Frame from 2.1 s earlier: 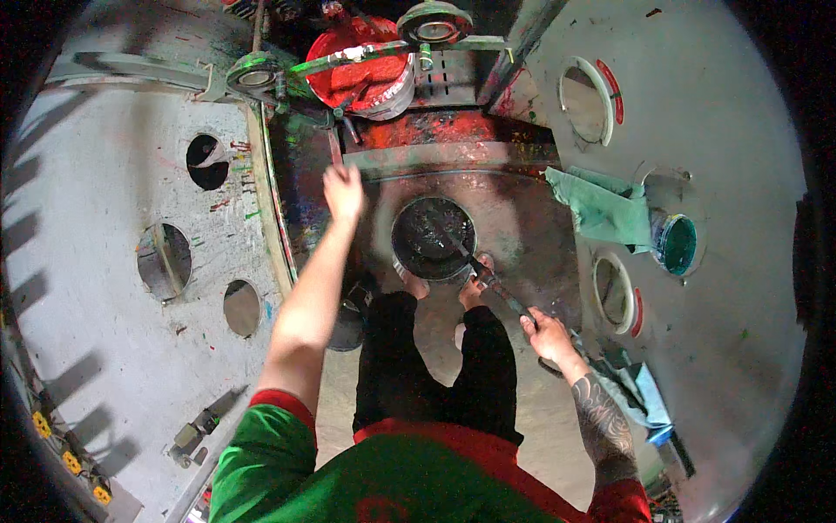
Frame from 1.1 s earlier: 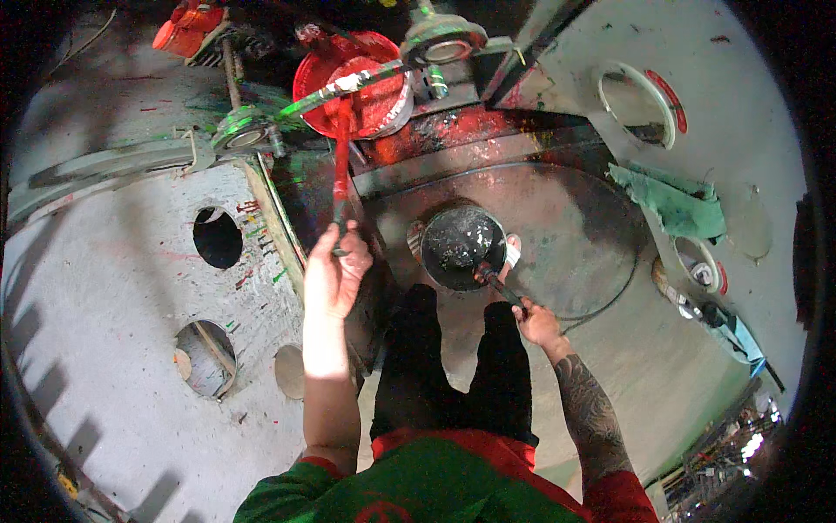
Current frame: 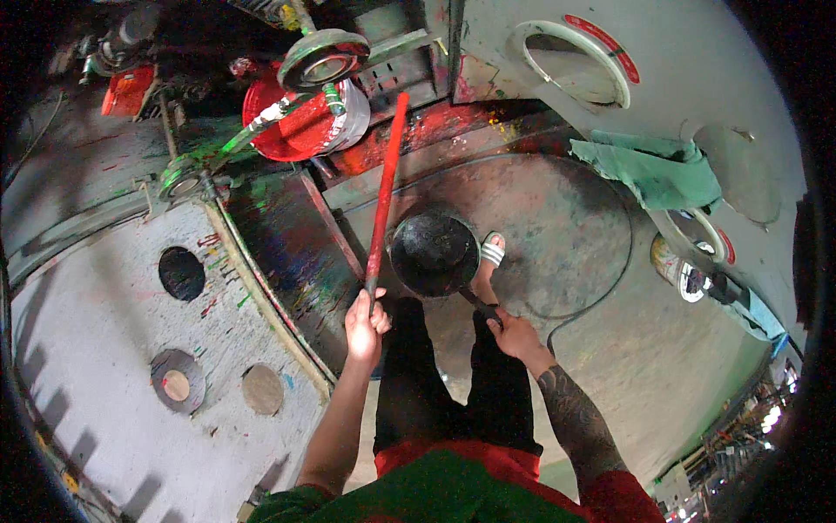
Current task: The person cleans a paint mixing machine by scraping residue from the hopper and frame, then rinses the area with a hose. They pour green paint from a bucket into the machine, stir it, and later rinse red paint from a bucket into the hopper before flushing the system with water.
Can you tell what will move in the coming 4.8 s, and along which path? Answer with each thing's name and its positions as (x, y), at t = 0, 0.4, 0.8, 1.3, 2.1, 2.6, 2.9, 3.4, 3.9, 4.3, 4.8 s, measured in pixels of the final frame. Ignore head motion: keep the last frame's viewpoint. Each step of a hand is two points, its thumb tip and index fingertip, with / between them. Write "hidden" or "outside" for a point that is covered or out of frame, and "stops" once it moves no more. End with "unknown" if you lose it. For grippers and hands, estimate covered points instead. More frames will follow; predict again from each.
black water hose with nozzle: (481, 307) (474, 295) (477, 267) (466, 197) (463, 192) (458, 193) (451, 189) (448, 199) (445, 190) (473, 189) (455, 160)
red paint-coated stirring stick: (387, 190) (405, 162) (420, 140) (432, 137) (427, 143) (418, 143) stops
left hand: (361, 293)/(382, 292) (389, 219)/(402, 228) (426, 163)/(431, 168) (443, 168)/(441, 176) (427, 178)/(424, 185) (404, 183)/(398, 183) (340, 192)/(344, 193) (451, 204)/(451, 190) (447, 185)/(436, 173) (324, 80)/(319, 83) (303, 93)/(313, 94)
right hand: (491, 321)/(499, 310) (487, 319)/(495, 307) (495, 305)/(499, 292) (487, 248)/(492, 234) (485, 241)/(491, 225) (488, 240)/(491, 229) (486, 238)/(492, 230) (487, 243)/(492, 234) (485, 232)/(492, 232) (504, 235)/(507, 232) (491, 182)/(493, 167)

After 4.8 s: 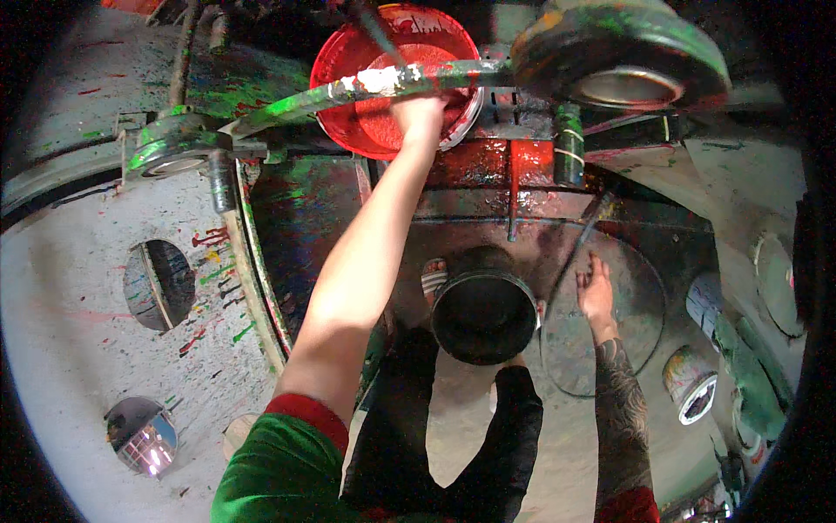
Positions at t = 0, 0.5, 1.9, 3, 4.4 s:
dark green-black bucket: (485, 312) (485, 312) (485, 312) (485, 312) (423, 286)
red paint-coated hose: (381, 37) (348, 180) (367, 129) (310, 140) (329, 217)
left hand: (414, 68)/(425, 74) (306, 151)/(330, 159) (343, 153)/(337, 151) (260, 178)/(276, 162) (398, 337)/(399, 327)
right hand: (582, 271)/(592, 254) (447, 140)/(432, 154) (462, 326)/(475, 306) (484, 301)/(488, 290) (464, 327)/(473, 310)

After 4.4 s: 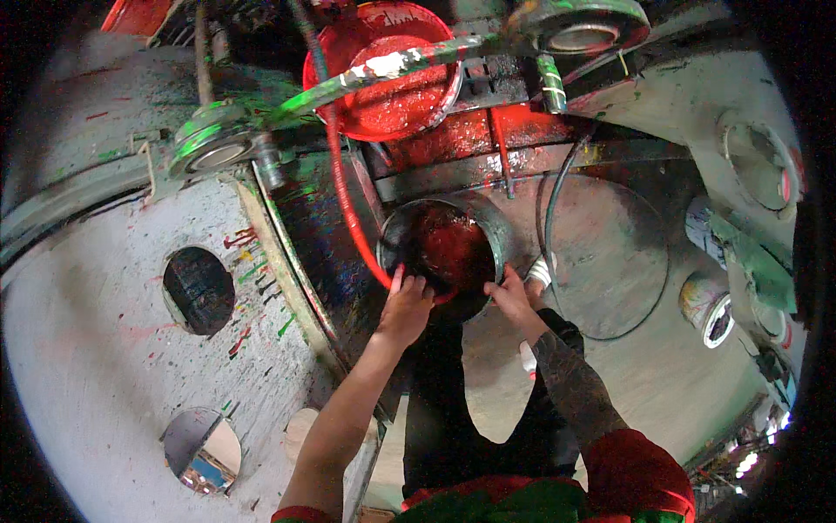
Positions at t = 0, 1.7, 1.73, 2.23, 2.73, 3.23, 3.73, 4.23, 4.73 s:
white bucket of red paint: (383, 72) (383, 72) (386, 71) (401, 75) (453, 83) (460, 86) (463, 87) (459, 86) (455, 84)
red paint-coated hose: (345, 203) (384, 130) stops
small green cup: hidden hidden hidden hidden (302, 45) (312, 54) (322, 54) (319, 64) (341, 29)
left hand: (429, 303)/(428, 294) (344, 204)/(342, 195) (333, 183)/(327, 175) (333, 31)/(303, 20) (326, 45)/(276, 37) (331, 57)/(279, 48) (339, 58)/(283, 47) (344, 65)/(290, 56) (364, 34)/(303, 23)
right hand: (487, 284)/(491, 268) (454, 112)/(453, 113) (446, 107)/(444, 109) (462, 97)/(458, 91) (525, 88)/(523, 86) (531, 91)/(531, 90) stops

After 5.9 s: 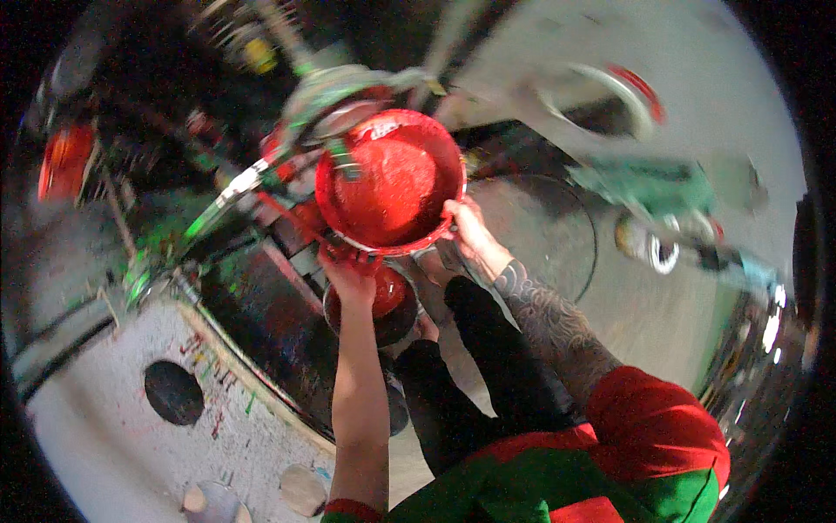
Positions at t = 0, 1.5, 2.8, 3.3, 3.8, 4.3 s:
dark green-black bucket: (379, 303) (379, 303) (371, 298) (357, 268) (334, 166) (332, 147)
white bucket of red paint: (391, 182) (578, 367) hidden hidden hidden hidden
red paint-coated hose: (290, 217) (336, 232) (266, 113) stops
left hand: (317, 247)/(340, 231) (426, 272)/(418, 278) (343, 346)/(353, 329) (308, 325)/(327, 311) (257, 188)/(281, 180) (256, 189)/(272, 168)
right hand: (445, 204)/(443, 196) (567, 385)/(563, 377) (406, 255)/(406, 259) (411, 217)/(409, 234) (396, 97)/(391, 113) (401, 101)/(396, 103)

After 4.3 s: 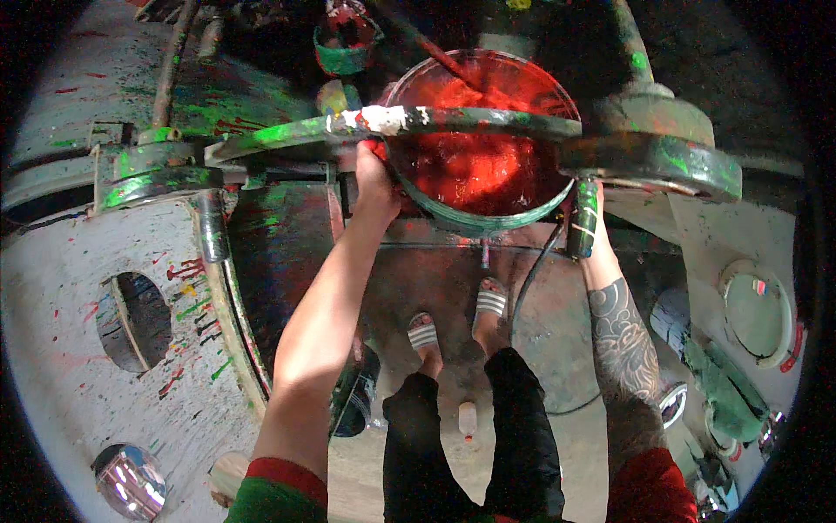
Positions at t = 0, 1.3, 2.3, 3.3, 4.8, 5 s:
dark green-black bucket: (478, 144) (488, 107) stops
left hand: (369, 132)/(400, 121) (178, 431)/(232, 399) (169, 405)/(210, 373) (185, 400)/(199, 368) (355, 467)/(362, 459) (361, 472)/(369, 466)

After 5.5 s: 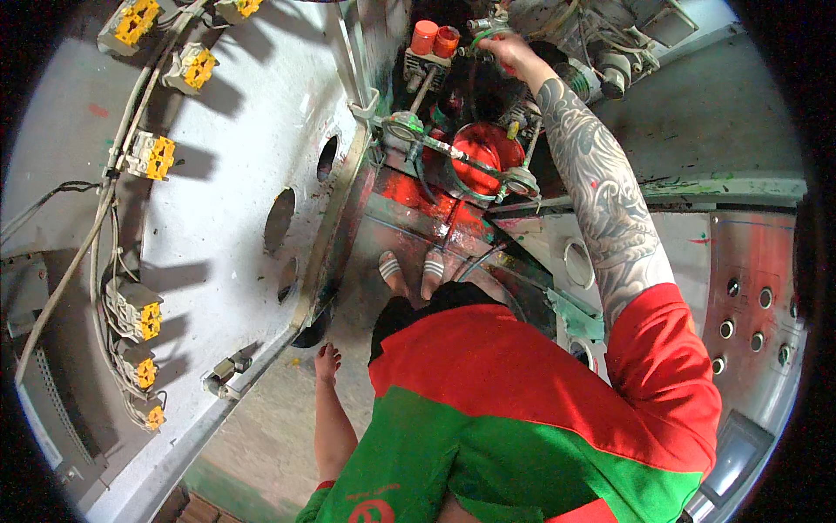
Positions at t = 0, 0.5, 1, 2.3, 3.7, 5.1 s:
black water hose with nozzle: (478, 261) (478, 261) (478, 261) (492, 273) (446, 262) (437, 263)
left hand: (329, 343)/(331, 344) (327, 333)/(328, 336) (368, 258)/(372, 263) (473, 244)/(470, 244) (424, 205)/(431, 211) (427, 188)/(431, 191)
right hand: (474, 38)/(479, 42) (478, 45)/(489, 35) (482, 257)/(485, 254) (489, 287)/(487, 286) (450, 315)/(453, 309) (443, 319)/(450, 313)

